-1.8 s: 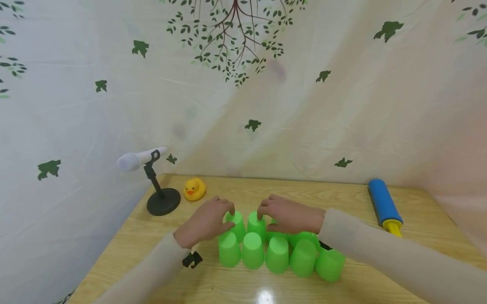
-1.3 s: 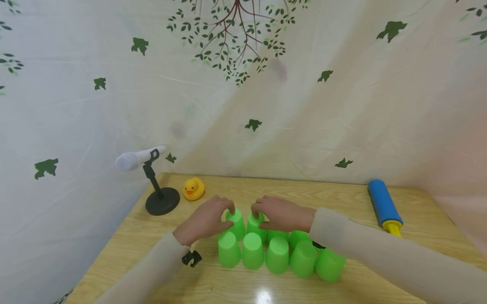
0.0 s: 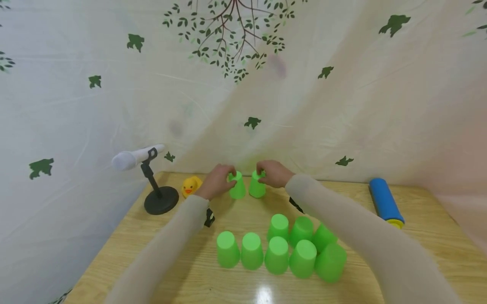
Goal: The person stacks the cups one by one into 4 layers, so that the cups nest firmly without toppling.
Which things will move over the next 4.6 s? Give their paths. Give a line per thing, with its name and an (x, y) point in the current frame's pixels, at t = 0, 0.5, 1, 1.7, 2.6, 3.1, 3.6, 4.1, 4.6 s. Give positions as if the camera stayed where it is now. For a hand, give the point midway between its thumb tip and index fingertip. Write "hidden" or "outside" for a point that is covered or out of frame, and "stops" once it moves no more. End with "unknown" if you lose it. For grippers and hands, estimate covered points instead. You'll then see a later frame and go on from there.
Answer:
green plastic cup: (279, 226) (279, 226) (279, 226) (279, 226) (279, 226) (281, 229) (280, 227) (273, 195) (278, 188)
green plastic cup: (302, 229) (302, 229) (302, 229) (302, 229) (302, 229) (303, 231) (302, 230) (304, 202) (300, 188)
left hand: (237, 180) (237, 178) (237, 177) (248, 192) (279, 223) (281, 227) (278, 222) (270, 190) (276, 183)
right hand: (259, 178) (256, 177) (255, 176) (277, 180) (308, 229) (308, 231) (306, 228) (309, 198) (304, 183)

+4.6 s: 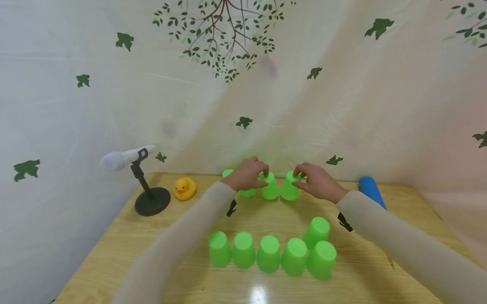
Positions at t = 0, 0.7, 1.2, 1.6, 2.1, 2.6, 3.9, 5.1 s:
green plastic cup: (291, 187) (286, 185) (284, 184) stops
green plastic cup: (220, 249) (220, 249) (220, 249) (220, 249) (220, 249) (220, 249) (220, 249) (227, 213)
green plastic cup: (244, 251) (244, 251) (244, 251) (244, 251) (244, 251) (244, 251) (243, 251) (253, 200)
left hand: (267, 182) (269, 180) (267, 178) (263, 174) (245, 176) (226, 211) (217, 246) (224, 210)
right hand: (294, 182) (288, 180) (285, 179) (287, 178) (284, 180) (270, 214) (244, 246) (258, 198)

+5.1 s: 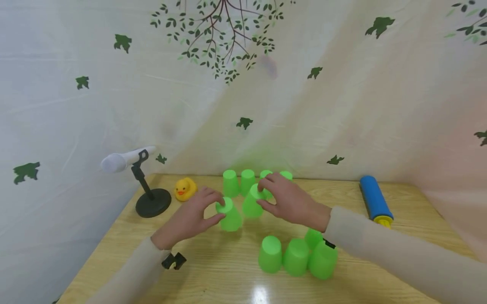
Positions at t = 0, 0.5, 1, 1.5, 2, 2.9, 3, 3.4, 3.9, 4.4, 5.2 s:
green plastic cup: (229, 215) (230, 183) (237, 165) stops
green plastic cup: (255, 201) (269, 177) (279, 166) stops
left hand: (225, 212) (228, 180) (234, 160) (239, 157) (238, 157) (235, 155) (234, 154) (237, 167) (255, 215) (272, 245) (273, 251)
right hand: (260, 199) (275, 173) (282, 160) (278, 156) (281, 156) (282, 155) (285, 155) (297, 173) (316, 213) (323, 228) (323, 228)

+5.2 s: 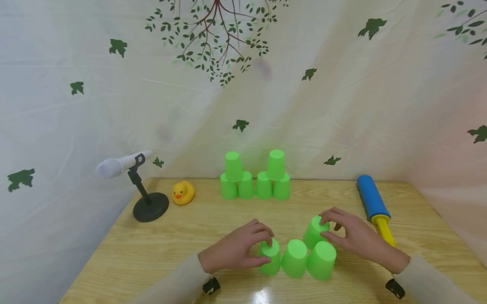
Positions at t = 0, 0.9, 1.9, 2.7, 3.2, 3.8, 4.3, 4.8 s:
green plastic cup: (269, 256) (257, 232) (253, 165) stops
green plastic cup: (316, 231) (310, 222) (286, 164) (274, 141) (270, 142) stops
left hand: (271, 254) (255, 229) (253, 160) (257, 158) (257, 158) (254, 154) stops
right hand: (321, 230) (315, 218) (293, 160) (277, 135) (271, 134) (269, 133) stops

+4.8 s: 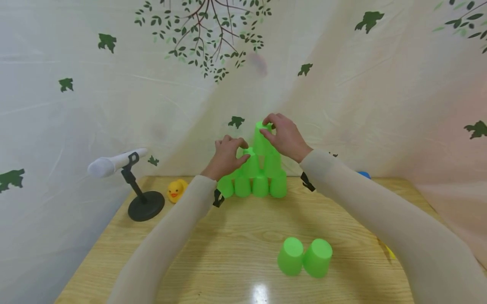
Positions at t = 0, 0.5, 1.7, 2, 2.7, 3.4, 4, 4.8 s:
green plastic cup: (291, 256) (291, 256) (291, 256) (291, 256) (293, 257) (265, 238) (233, 194) (230, 144)
green plastic cup: (318, 258) (318, 258) (318, 258) (318, 258) (319, 259) (312, 247) (296, 210) (276, 137)
left hand: (250, 152) (247, 153) (282, 237) (292, 250) (294, 255) (265, 234) (230, 190) (229, 137)
right hand: (263, 129) (266, 127) (317, 238) (322, 255) (323, 257) (315, 244) (303, 208) (284, 131)

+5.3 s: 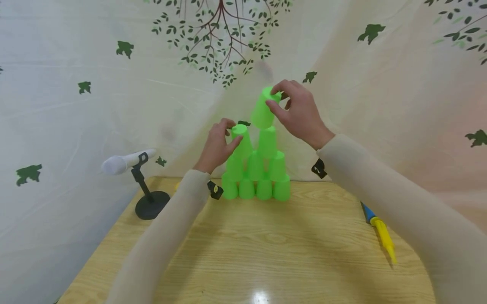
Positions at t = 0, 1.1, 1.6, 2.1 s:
green plastic cup: (266, 107) (255, 113) stops
right hand: (270, 99) (254, 101) stops

